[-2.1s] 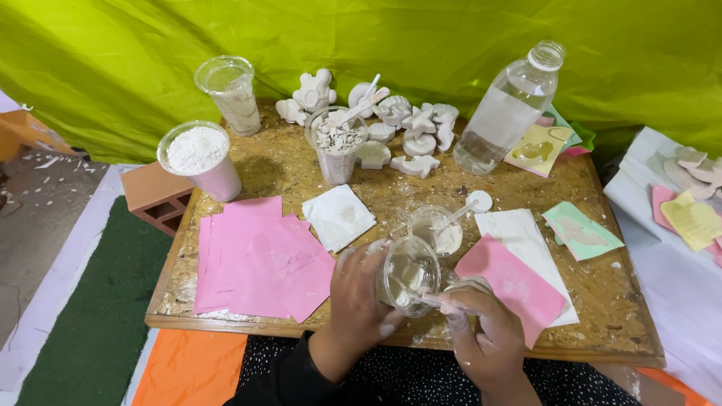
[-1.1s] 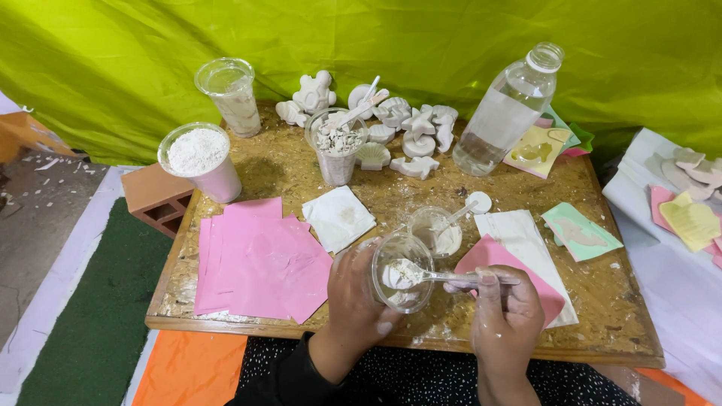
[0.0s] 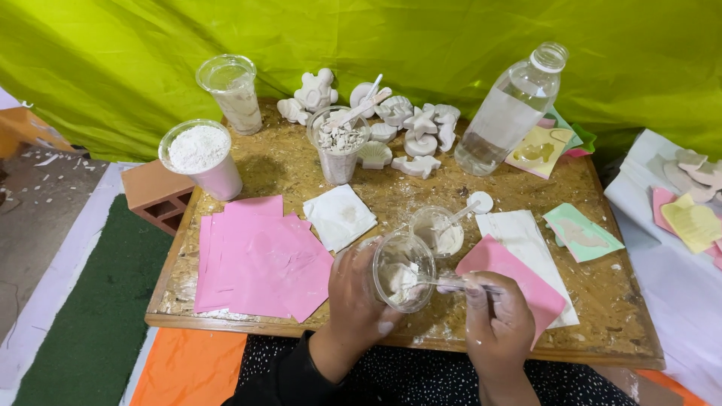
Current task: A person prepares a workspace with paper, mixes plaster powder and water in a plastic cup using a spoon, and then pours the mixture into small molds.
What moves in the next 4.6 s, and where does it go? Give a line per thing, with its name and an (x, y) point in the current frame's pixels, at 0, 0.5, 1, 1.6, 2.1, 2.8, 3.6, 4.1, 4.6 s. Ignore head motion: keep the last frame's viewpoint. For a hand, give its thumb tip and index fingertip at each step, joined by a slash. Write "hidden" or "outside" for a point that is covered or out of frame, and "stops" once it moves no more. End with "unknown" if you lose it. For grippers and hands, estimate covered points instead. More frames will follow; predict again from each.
large clear plastic cup with some plaster powder: (403, 273) (402, 272) (402, 273) (395, 269) (393, 268) (325, 219) (267, 159) stops
clear plastic spoon: (443, 283) (443, 280) (450, 275) (475, 247) (472, 250) (354, 234) (285, 158) (293, 147) (293, 147)
left hand: (409, 299)/(381, 251) (411, 296)/(379, 249) (406, 303)/(383, 251) (405, 290)/(366, 245) (412, 285)/(366, 241) (361, 236)/(299, 185) (297, 166)/(250, 139) (346, 243)/(283, 193) (462, 255)/(434, 197)
right hand: (475, 287)/(473, 275) (479, 287)/(478, 276) (498, 275)/(493, 273) (513, 274)/(515, 267) (503, 285)/(506, 277) (500, 317)/(546, 276) (580, 123)/(643, 102) (488, 134)/(555, 105) (483, 135)/(543, 101)

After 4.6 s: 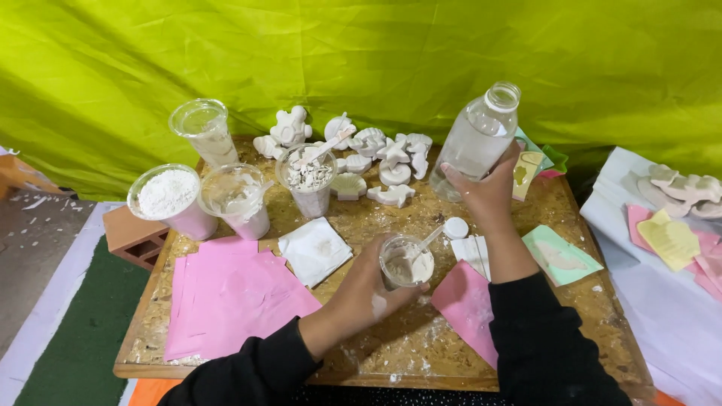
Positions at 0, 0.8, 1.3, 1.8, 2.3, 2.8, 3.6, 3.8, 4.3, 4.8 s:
small clear plastic mixing cup: (406, 263) (413, 228) (415, 234) (416, 240) stops
clear plastic spoon: (426, 241) (435, 207) (438, 214) (438, 223) (447, 225) stops
clear plastic water bottle: (476, 142) (435, 177) (444, 179) (451, 182) stops
left hand: (424, 292)/(398, 232) (431, 254)/(419, 199) (431, 260)/(421, 204) (430, 267)/(425, 211) stops
right hand: (444, 167)/(499, 133) (410, 201)/(447, 153) (424, 190)/(465, 156) (431, 183)/(478, 157) (435, 179)/(483, 161) (438, 174)/(480, 162) (440, 177)/(481, 163) stops

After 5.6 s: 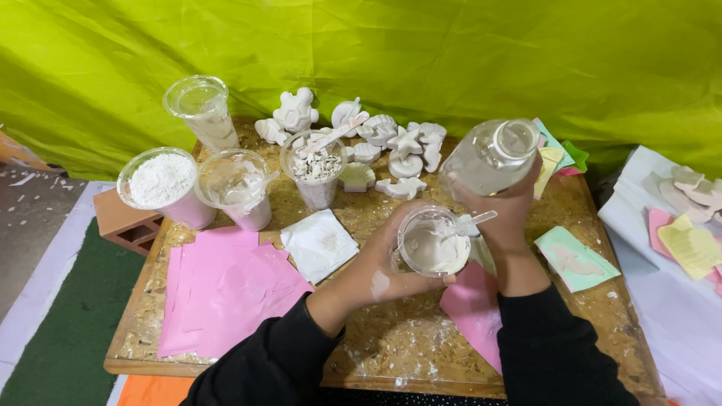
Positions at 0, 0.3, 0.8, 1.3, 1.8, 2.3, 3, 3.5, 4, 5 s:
small clear plastic mixing cup: (432, 241) (430, 236) (431, 234) (421, 228) (415, 224) (415, 227) (417, 229) (410, 227) (418, 230) (412, 228)
clear plastic spoon: (467, 223) (462, 219) (465, 217) (435, 228) (418, 234) (418, 237) (426, 227) (416, 246) (425, 231) (418, 242)
clear plastic water bottle: (489, 159) (492, 146) (491, 137) stops
left hand: (446, 282)/(439, 203) (443, 271)/(435, 197) (438, 265)/(431, 199) (422, 252)/(419, 196) (406, 251)/(411, 194) (413, 248)/(412, 197) (430, 249)/(418, 201) (418, 243)/(410, 198) (425, 248)/(419, 203) (421, 238)/(412, 199)
right hand: (451, 179)/(522, 139) (450, 165)/(524, 124) (461, 158)/(529, 122) (443, 235)/(444, 231) (436, 254)/(428, 243) (437, 250)/(426, 250) (444, 244)/(432, 241) (432, 260)/(422, 255) (451, 240)/(427, 248) (438, 246)/(414, 241)

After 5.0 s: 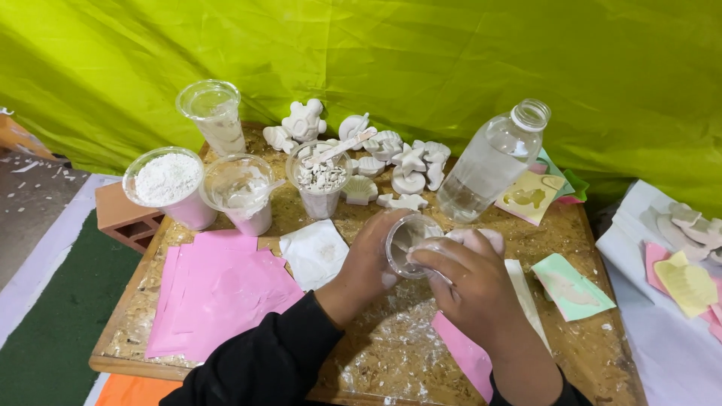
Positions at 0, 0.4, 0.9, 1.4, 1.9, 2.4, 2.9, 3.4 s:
small clear plastic mixing cup: (414, 246) (423, 256) (420, 250) (422, 252) (420, 253) (420, 255) (422, 265) (424, 260)
clear plastic spoon: (420, 261) (431, 268) (441, 253) (450, 256) (423, 274) (430, 274) (450, 298) (437, 284)
left hand: (422, 256)/(416, 217) (415, 268)/(425, 228) (422, 268)/(423, 224) (428, 258)/(421, 225) (419, 265)/(419, 223) (421, 265)/(419, 224) (427, 278)/(423, 233) (425, 267)/(423, 230)
right hand: (439, 266)/(415, 259) (442, 263)/(417, 262) (456, 264)/(437, 262) (442, 257)/(436, 256) (435, 272)/(413, 269) (441, 271)/(417, 269) (469, 282)/(422, 284) (452, 275)/(424, 273)

